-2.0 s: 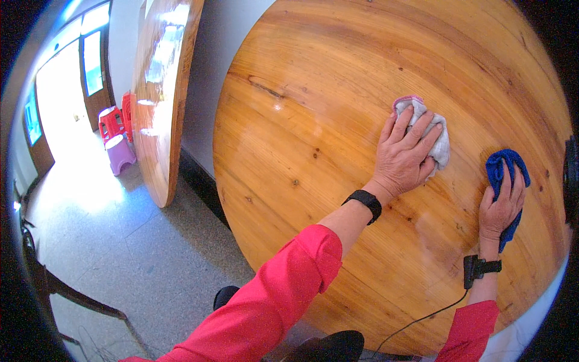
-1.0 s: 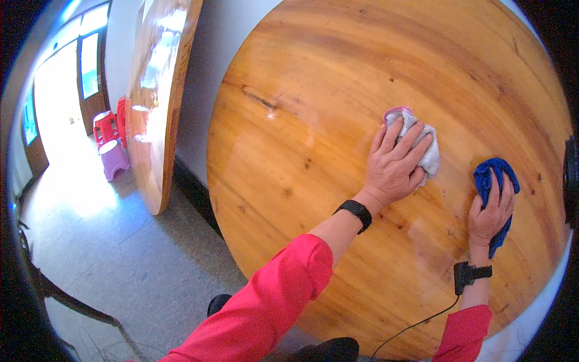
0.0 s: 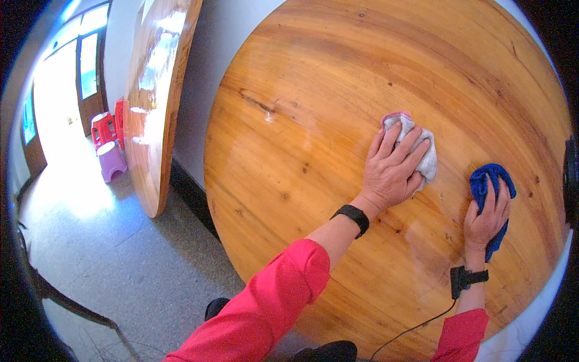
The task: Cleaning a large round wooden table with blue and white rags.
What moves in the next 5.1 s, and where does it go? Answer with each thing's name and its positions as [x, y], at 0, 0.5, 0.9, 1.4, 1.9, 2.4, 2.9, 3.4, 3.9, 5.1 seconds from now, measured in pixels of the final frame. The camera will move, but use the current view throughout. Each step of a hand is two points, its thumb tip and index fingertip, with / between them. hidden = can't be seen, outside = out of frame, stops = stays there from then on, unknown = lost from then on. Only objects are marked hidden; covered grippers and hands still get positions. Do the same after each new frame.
blue rag: [492, 201] [486, 205] [480, 208] [476, 209] [473, 211] [467, 214] [456, 223] [429, 238] [371, 277] [474, 318]
left hand: [416, 169]/[427, 141] [415, 169]/[426, 141] [414, 170]/[424, 142] [414, 169]/[424, 141] [414, 170]/[424, 142] [412, 169]/[423, 141] [412, 170]/[422, 143] [410, 169]/[422, 143] [408, 168]/[420, 144] [399, 159]/[411, 137]
right hand: [479, 198]/[490, 176] [474, 202]/[484, 180] [467, 208]/[476, 185] [462, 208]/[470, 186] [458, 210]/[466, 190] [455, 215]/[462, 193] [438, 223]/[444, 204] [407, 240]/[408, 227] [346, 282]/[339, 276] [487, 307]/[497, 308]

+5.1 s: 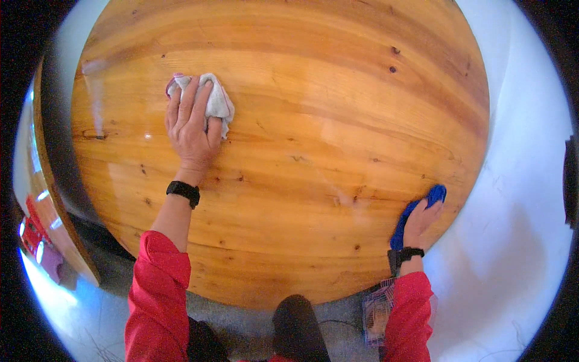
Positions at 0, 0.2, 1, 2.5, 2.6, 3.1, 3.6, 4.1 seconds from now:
white rag: [203, 100] [201, 102] [205, 104] [210, 103] [206, 103] [209, 102] [209, 100] [226, 67]
blue rag: [416, 215] [399, 240] [375, 175] [431, 202] [429, 190] [380, 122] [313, 109] [312, 112]
left hand: [208, 112]/[208, 85] [207, 113]/[208, 86] [213, 115]/[213, 89] [214, 116]/[213, 90] [215, 117]/[213, 91] [222, 120]/[217, 89] [233, 121]/[220, 88] [246, 89]/[240, 53]
right hand: [424, 199]/[437, 196] [410, 226]/[424, 228] [363, 177]/[375, 152] [439, 184]/[452, 181] [433, 177]/[446, 173] [367, 127]/[373, 97] [298, 122]/[281, 97] [297, 124]/[282, 99]

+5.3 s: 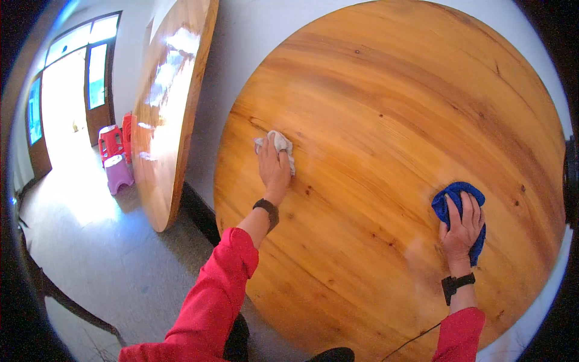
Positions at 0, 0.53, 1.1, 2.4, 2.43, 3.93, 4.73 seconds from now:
white rag: [277, 149] [387, 179] [317, 165] [341, 159] [347, 156] [388, 156] [385, 153]
blue rag: [461, 215] [462, 216] [464, 215] [459, 215] [459, 215] [353, 254] [466, 311]
left hand: [282, 151]/[273, 134] [388, 201]/[397, 174] [318, 177]/[324, 154] [347, 170]/[345, 147] [353, 168]/[351, 145] [391, 173]/[401, 153] [386, 168]/[395, 148]
right hand: [448, 218]/[449, 196] [449, 217]/[449, 195] [454, 217]/[455, 195] [448, 216]/[448, 195] [447, 216]/[447, 194] [347, 263]/[341, 252] [478, 303]/[490, 299]

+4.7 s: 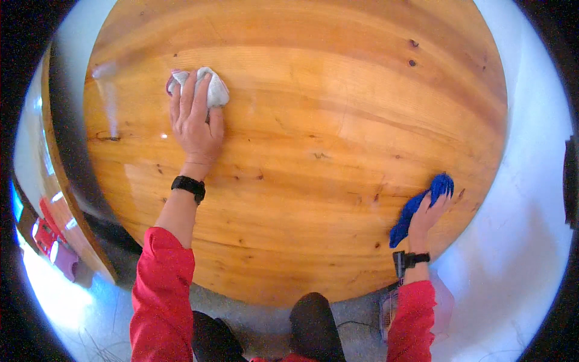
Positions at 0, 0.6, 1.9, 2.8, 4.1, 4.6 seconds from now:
white rag: [200, 89] [202, 87] [197, 89] [194, 89] [195, 87] [186, 89]
blue rag: [421, 207] [354, 210] [457, 204] [346, 290] [471, 209] [413, 269]
left hand: [212, 103]/[209, 76] [213, 99]/[209, 75] [205, 98]/[199, 75] [201, 99]/[199, 74] [202, 99]/[194, 72] [194, 98]/[187, 73]
right hand: [430, 194]/[443, 185] [334, 215]/[336, 202] [465, 187]/[476, 185] [362, 283]/[369, 283] [482, 194]/[489, 192] [428, 256]/[433, 260]

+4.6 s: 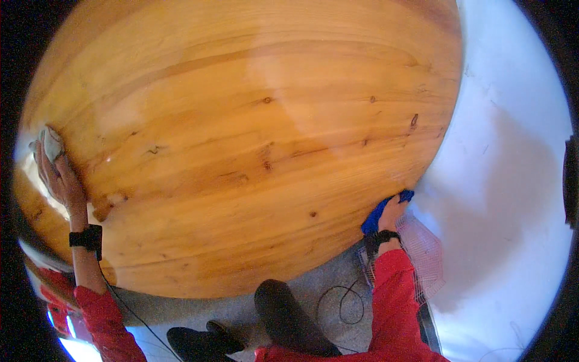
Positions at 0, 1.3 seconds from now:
white rag: [49, 146] [63, 137]
blue rag: [385, 212] [393, 15]
left hand: [56, 150]/[45, 131] [76, 143]/[63, 124]
right hand: [398, 194]/[406, 196] [377, 18]/outside

